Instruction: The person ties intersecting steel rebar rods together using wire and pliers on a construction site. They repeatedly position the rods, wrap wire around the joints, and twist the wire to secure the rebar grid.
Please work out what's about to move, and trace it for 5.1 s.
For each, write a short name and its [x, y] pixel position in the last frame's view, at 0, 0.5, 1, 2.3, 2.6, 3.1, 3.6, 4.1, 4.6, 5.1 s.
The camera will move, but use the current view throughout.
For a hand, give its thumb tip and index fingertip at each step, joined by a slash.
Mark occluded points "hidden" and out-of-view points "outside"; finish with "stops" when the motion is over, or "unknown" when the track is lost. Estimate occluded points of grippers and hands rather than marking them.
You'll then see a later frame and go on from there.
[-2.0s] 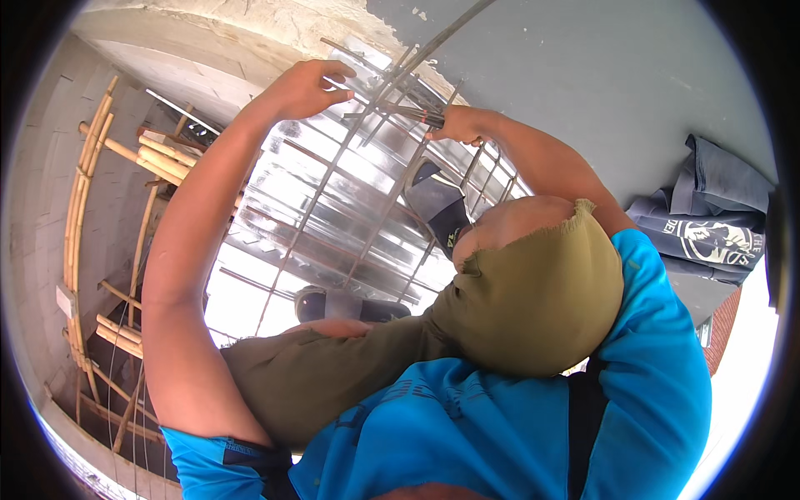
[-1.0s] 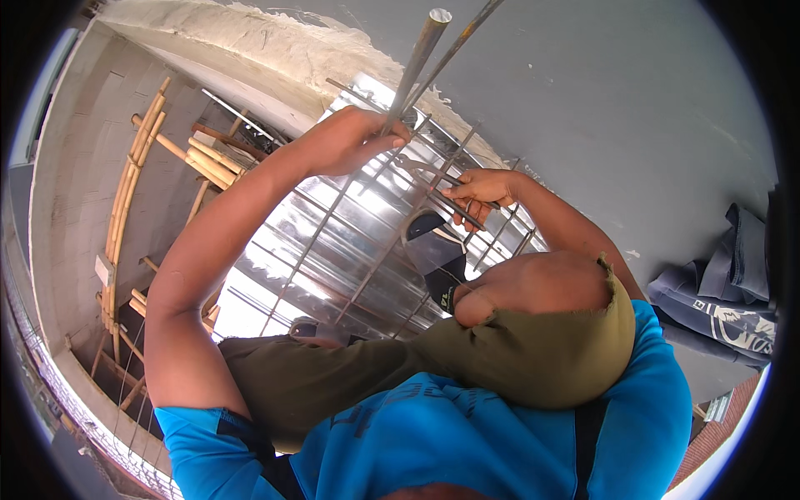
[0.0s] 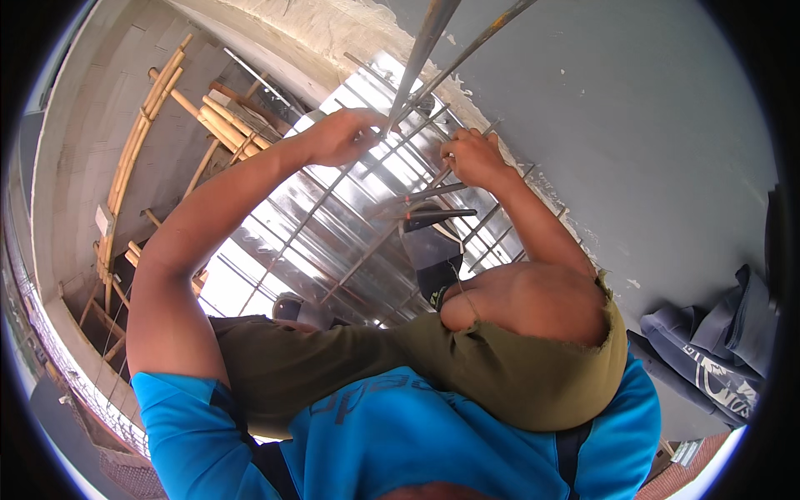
thin tie wire: hidden hidden [398, 125] [383, 139] stops
left hand: [374, 141]/[393, 126] [363, 133]/[401, 125] [363, 140]/[391, 120] [361, 140]/[364, 135] [362, 139]/[365, 134] [363, 138]/[366, 134] [358, 140]/[362, 134] [363, 135]/[363, 128] [360, 143]/[360, 140] [356, 143]/[354, 142]
right hand: [452, 162]/[447, 157] [483, 134]/[475, 128] [418, 125]/[409, 122] [408, 150]/[402, 143] [410, 147]/[406, 141] [408, 154]/[404, 147] [408, 137]/[395, 128] [409, 130]/[391, 123] [399, 130]/[396, 128] [409, 136]/[398, 131]

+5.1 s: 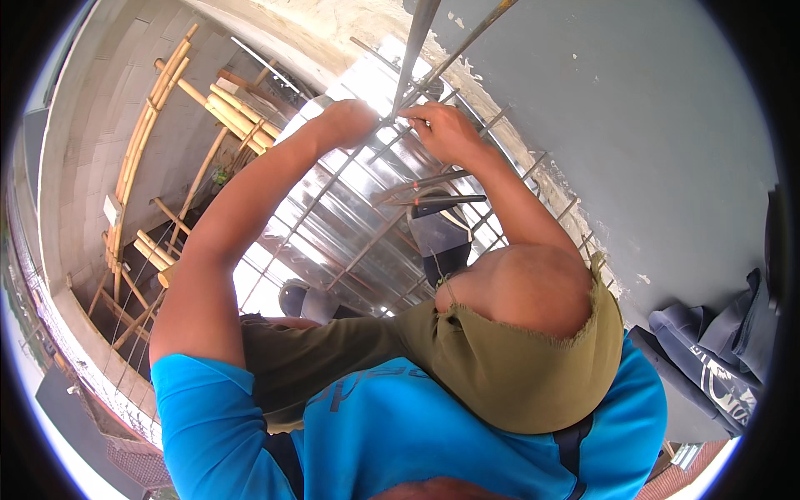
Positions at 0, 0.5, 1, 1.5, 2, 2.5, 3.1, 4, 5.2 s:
left hand: [363, 128]/[360, 127] [378, 116]/[363, 118] [380, 119]/[367, 114] [386, 115]/[371, 109] [386, 116]/[371, 109] [389, 113]/[372, 110] [393, 113]/[374, 108] [390, 112]/[372, 109] [394, 108]/[388, 110]
right hand: [416, 121]/[405, 115] [416, 121]/[396, 115] [415, 127]/[418, 123] [413, 131]/[404, 120] [405, 124]/[405, 127] [407, 124]/[407, 123] [410, 139]/[413, 137] [407, 132]/[411, 120] [412, 122]/[406, 119]

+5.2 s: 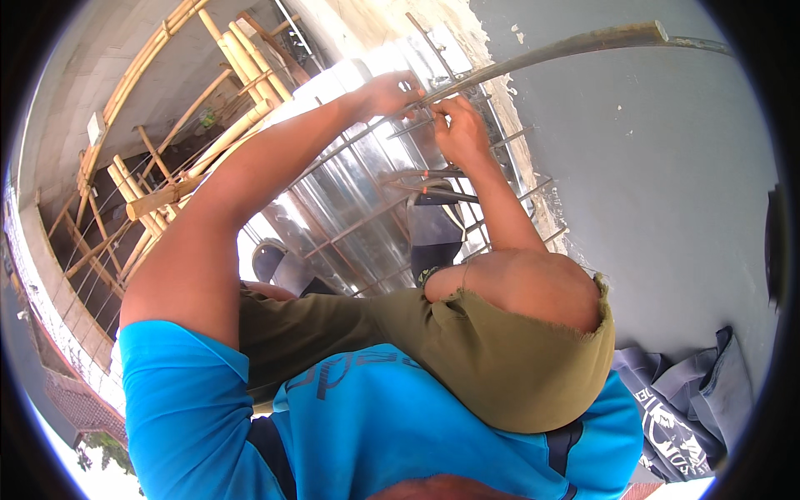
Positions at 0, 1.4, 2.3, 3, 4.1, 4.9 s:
left hand: [425, 95]/[417, 96] [408, 98]/[400, 50] [405, 97]/[394, 76] [404, 107]/[405, 92] [400, 109]/[403, 83] [397, 103]/[405, 85]
right hand: [439, 115]/[434, 109] [437, 120]/[425, 96] [445, 112]/[441, 109] [423, 120]/[424, 115] [386, 138]/[405, 115] [396, 147]/[390, 135]

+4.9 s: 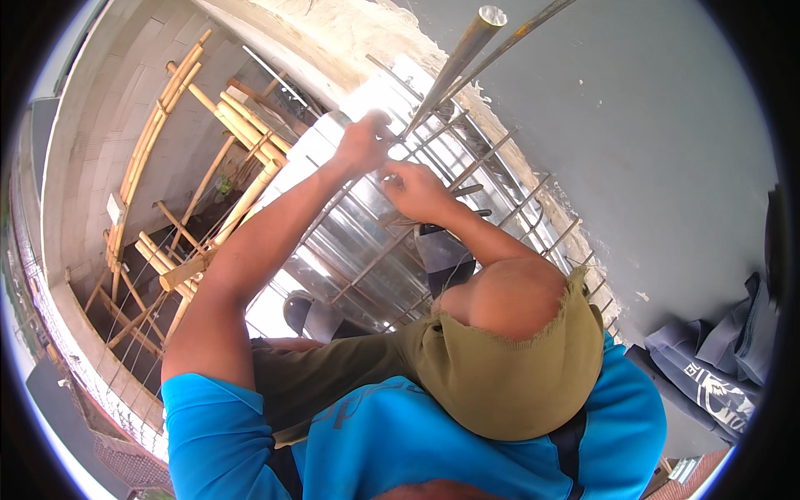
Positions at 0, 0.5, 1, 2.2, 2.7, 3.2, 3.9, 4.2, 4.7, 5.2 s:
long-handled steel pliers: [455, 191] [455, 191] [455, 191] [426, 207] [402, 210] [396, 206] [390, 204] [390, 203] [372, 192] [342, 176]
left hand: [381, 142]/[384, 122] [383, 138]/[381, 126] [380, 140]/[380, 136] [376, 144]/[382, 139] [378, 139]/[373, 135] [371, 148]/[377, 147] [379, 151]/[382, 152] [380, 149]/[382, 146] [370, 135]/[377, 126] [357, 141]/[348, 139]
right hand: [389, 183]/[382, 173] [400, 166]/[396, 135] [395, 186]/[394, 142] [437, 220]/[439, 214] [392, 196]/[382, 212] [387, 190]/[372, 207] [379, 190]/[367, 204] [378, 189]/[364, 204] [363, 179]/[348, 191] [346, 161]/[331, 159]

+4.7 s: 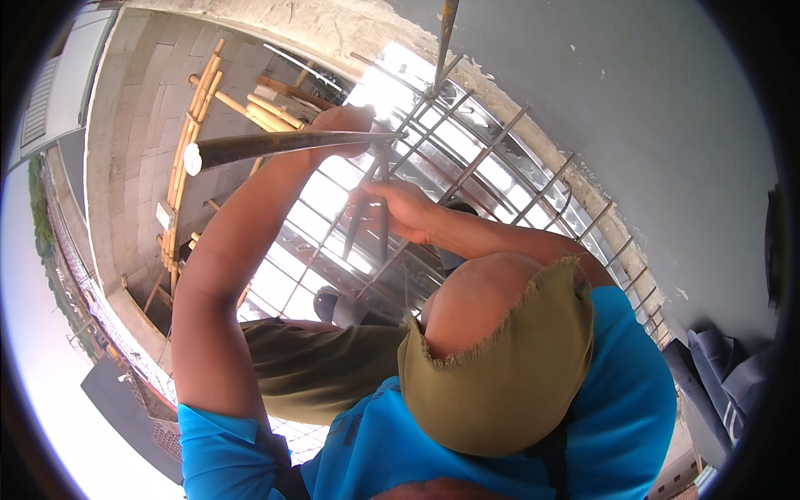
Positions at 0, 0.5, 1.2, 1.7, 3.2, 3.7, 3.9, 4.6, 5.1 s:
long-handled steel pliers: [371, 197] [342, 184] [349, 180] [339, 181] [314, 174] [303, 175] [306, 179] [307, 165] [310, 149]
left hand: [368, 136]/[377, 124] [355, 144]/[348, 143] [341, 147]/[338, 143] [335, 208]/[340, 154] [304, 199]/[297, 179] [304, 197]/[290, 172] [320, 203]/[312, 186] [296, 169]/[293, 159] [290, 154]/[297, 142]
right hand: [366, 183]/[354, 195] [348, 166]/[334, 166] [352, 157]/[336, 155] [348, 138]/[333, 152] [322, 171]/[320, 160] [319, 180]/[318, 171] [319, 183]/[317, 173] [319, 165]/[319, 163] [310, 161]/[306, 140]

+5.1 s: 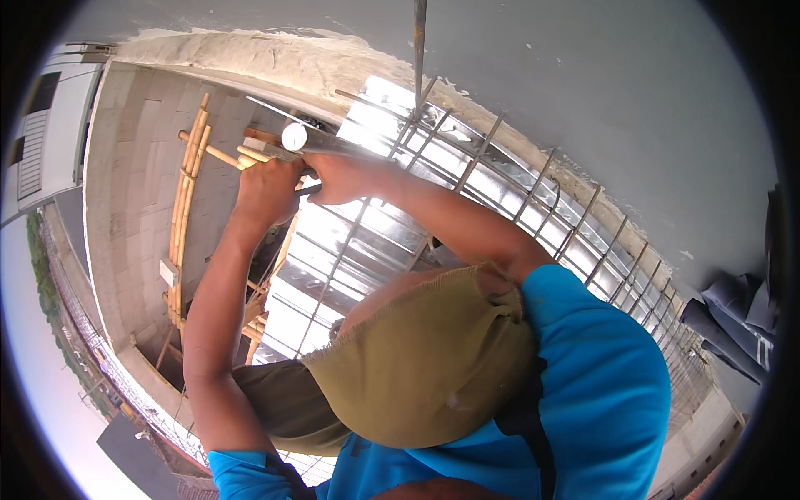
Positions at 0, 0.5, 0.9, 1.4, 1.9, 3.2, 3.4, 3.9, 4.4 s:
long-handled steel pliers: [309, 184] [307, 200] [316, 185] [316, 143] hidden [312, 164] [315, 160] [326, 150] [322, 156]
left hand: [290, 190]/[295, 178] [300, 210]/[293, 202] [306, 191]/[296, 174] [293, 122]/[270, 135] [289, 115]/[293, 127] [250, 151]/[270, 141] [265, 126]/[279, 134] [274, 129]/[302, 114] [304, 131]/[282, 122]
right hand: [310, 195]/[304, 176] [321, 197]/[315, 185] [319, 195]/[314, 177] [309, 163]/[316, 143] [322, 165]/[331, 152] [320, 168]/[326, 158] [320, 173]/[326, 154] [324, 166]/[332, 152] [324, 163]/[328, 150]

